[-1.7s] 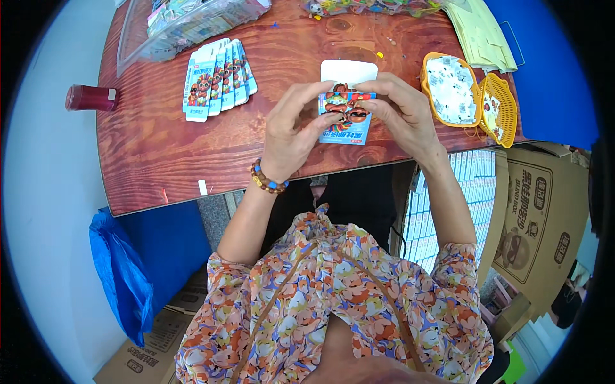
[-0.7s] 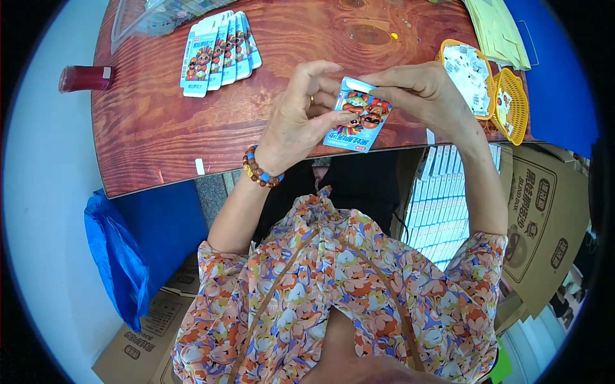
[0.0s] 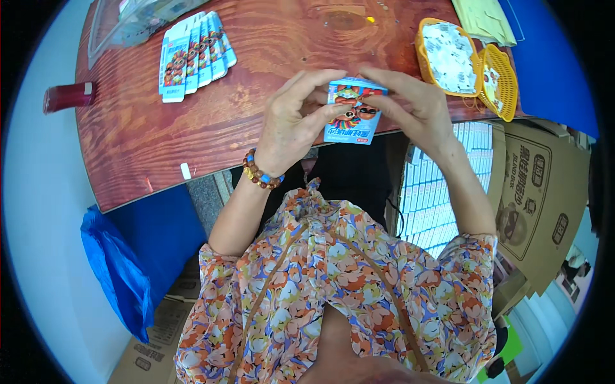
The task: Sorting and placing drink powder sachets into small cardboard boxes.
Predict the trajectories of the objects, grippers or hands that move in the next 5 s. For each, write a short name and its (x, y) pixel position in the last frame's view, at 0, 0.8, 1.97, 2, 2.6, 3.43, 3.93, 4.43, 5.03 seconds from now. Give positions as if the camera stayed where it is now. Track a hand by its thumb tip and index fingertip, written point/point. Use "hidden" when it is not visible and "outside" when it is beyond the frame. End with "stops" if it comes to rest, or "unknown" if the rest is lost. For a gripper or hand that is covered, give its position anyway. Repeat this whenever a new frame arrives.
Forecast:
small blue cartoon box: (353, 112) (483, 158) hidden hidden hidden hidden hidden hidden hidden
small blue cartoon box: (174, 65) (174, 65) (170, 61) (169, 60) (171, 79) hidden hidden (108, 370) (243, 63)
left hand: (344, 109)/(344, 78) (384, 159)/(395, 125) (206, 68)/(146, 62) (204, 68)/(143, 62) (210, 90)/(139, 82) unknown
right hand: (374, 105)/(366, 77) (483, 162)/(483, 157) (501, 93)/(499, 70) (504, 96)/(501, 65) (540, 164)/(535, 65) (559, 261)/(578, 229) unknown

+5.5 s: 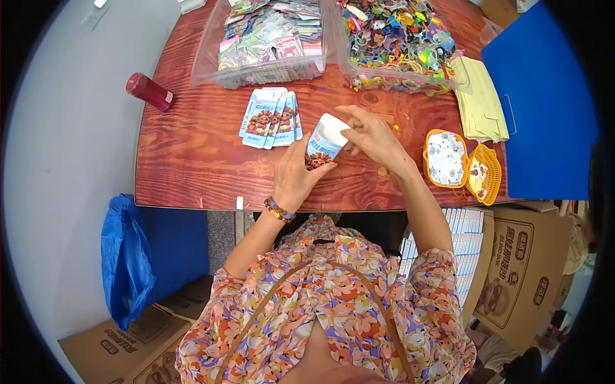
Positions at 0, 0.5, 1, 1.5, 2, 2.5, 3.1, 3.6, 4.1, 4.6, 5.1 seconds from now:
small blue cartoon box: (324, 146) (315, 146) (315, 164) (325, 174) (325, 176) (327, 174) (315, 141) (271, 142) (265, 142) (273, 142) (275, 128)
pink card packet: hidden hidden hidden hidden hidden hidden hidden (298, 53) (298, 53) (295, 51) (296, 37)
left hand: (332, 167)/(309, 133) (320, 151)/(302, 131) (310, 168)/(302, 136) (321, 176)/(317, 146) (321, 175)/(308, 143) (324, 176)/(319, 147) (305, 156)/(270, 122) (293, 158)/(261, 132) (291, 158)/(256, 127) (297, 160)/(262, 129) (294, 142)/(260, 118)
right hand: (343, 136)/(337, 117) (334, 141)/(334, 124) (329, 144)/(325, 139) (337, 137)/(331, 137) (337, 149)/(328, 146) (340, 154)/(330, 145) (326, 131)/(315, 128) (295, 48)/(298, 38) (299, 41)/(302, 37) (295, 44)/(300, 37) (306, 24)/(304, 23)

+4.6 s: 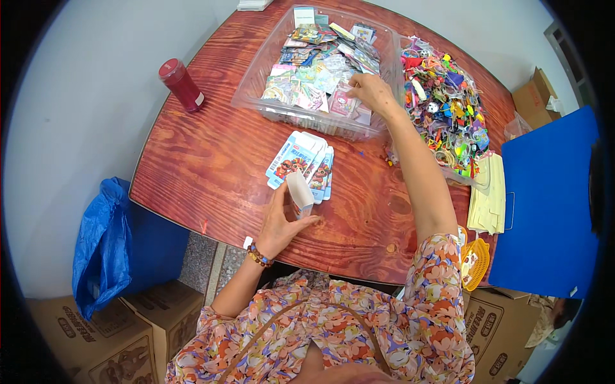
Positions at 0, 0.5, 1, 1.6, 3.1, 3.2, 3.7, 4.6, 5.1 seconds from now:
small blue cartoon box: (300, 195) (307, 182) (318, 185) (337, 188) (373, 190) (375, 190) (370, 191) (373, 197) (368, 196)
pink card packet: (343, 102) (358, 94) (352, 169) hidden hidden hidden hidden hidden hidden
tan cord loop: hidden hidden hidden hidden (410, 173) (397, 174) hidden hidden hidden
left hand: (319, 220)/(293, 177) (321, 201)/(294, 166) (325, 206)/(305, 167) (338, 211)/(322, 167) (369, 213)/(364, 172) (372, 212)/(365, 172) (365, 210)/(361, 171) (366, 219)/(363, 178) (364, 218)/(361, 176)
right hand: (347, 95)/(353, 88) (373, 86)/(370, 83) (368, 162)/(368, 150) (365, 188)/(368, 177) (411, 153)/(404, 150) (405, 158)/(399, 156) (411, 162)/(408, 157) (423, 142)/(420, 140) (425, 141)/(420, 137)

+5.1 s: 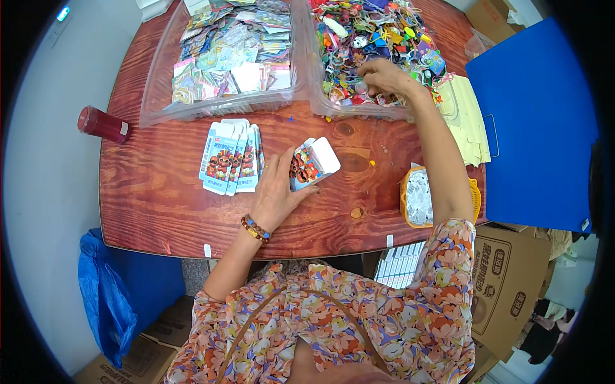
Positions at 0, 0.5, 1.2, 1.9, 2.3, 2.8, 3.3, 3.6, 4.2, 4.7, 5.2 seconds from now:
small blue cartoon box: (310, 164) (325, 167) (360, 193) (362, 198) (364, 200) (366, 200) (365, 201) (364, 201) (369, 197) (363, 194) (364, 192)
small white sachet: hidden hidden hidden (439, 190) (434, 191) (430, 185) (433, 194) (435, 195) (386, 183) hidden hidden
left hand: (315, 189)/(294, 146) (333, 190)/(312, 149) (356, 214)/(350, 174) unknown
right hand: (366, 81)/(360, 78) (344, 163)/(336, 144) (421, 188)/(425, 184) (439, 193)/(438, 188) (437, 187)/(434, 188) (439, 185)/(437, 182) (435, 186)/(434, 193) (438, 189)/(434, 193) (389, 191)/(389, 183) (456, 195)/(457, 195) (468, 198)/(467, 195)

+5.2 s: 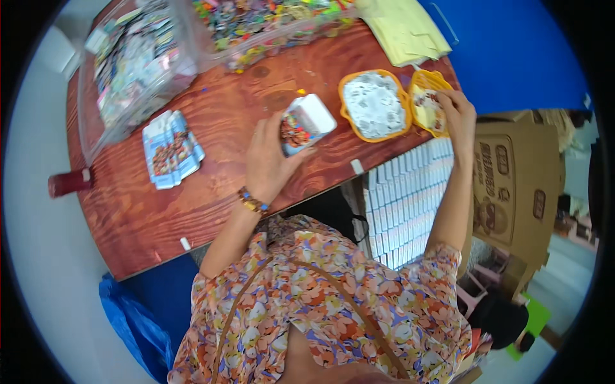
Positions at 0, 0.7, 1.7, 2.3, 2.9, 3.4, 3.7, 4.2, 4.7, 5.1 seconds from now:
small blue cartoon box: (304, 126) (268, 119) (256, 161) (261, 171) (263, 174) (285, 178) (302, 182) (440, 151) hidden hidden
left hand: (310, 151)/(283, 113) (285, 140)/(244, 109) (249, 160)/(239, 133) (258, 171)/(242, 145) (264, 171)/(239, 143) (275, 177)/(269, 155) (294, 183)/(293, 160) (305, 200)/(306, 164) (180, 154)/(141, 152) (189, 157)/(142, 150)
right hand: (437, 95)/(435, 93) (297, 125)/(295, 108) (270, 141)/(263, 130) (268, 144)/(256, 137) (276, 156)/(261, 145) (296, 165)/(288, 154) (321, 182)/(313, 157) (444, 147)/(449, 141) (446, 147)/(450, 135) (474, 98)/(478, 82)

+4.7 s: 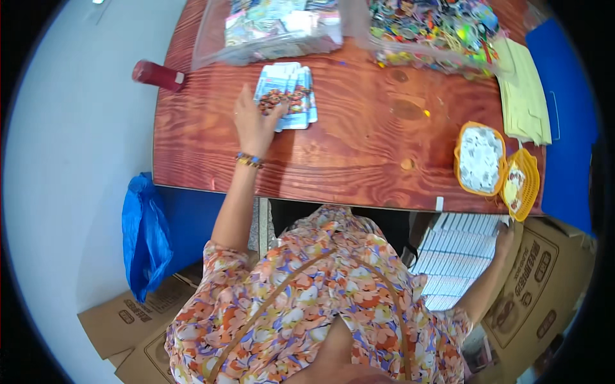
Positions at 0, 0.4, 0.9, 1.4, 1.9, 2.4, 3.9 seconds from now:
small blue cartoon box: (273, 95) (269, 95) (322, 127) (335, 118) (343, 141) (345, 152) (353, 162)
left hand: (283, 106)/(245, 85) (289, 113)/(246, 85) (329, 157)/(294, 101) (344, 143)/(318, 106) (341, 147)/(324, 103) (345, 154)/(338, 116) (355, 160)/(351, 127)
right hand: (504, 223)/(511, 215) (551, 191)/(559, 179) (340, 118)/(334, 96) (361, 132)/(369, 104) (367, 126)/(362, 110) (371, 123)/(365, 116) (374, 146)/(366, 130)

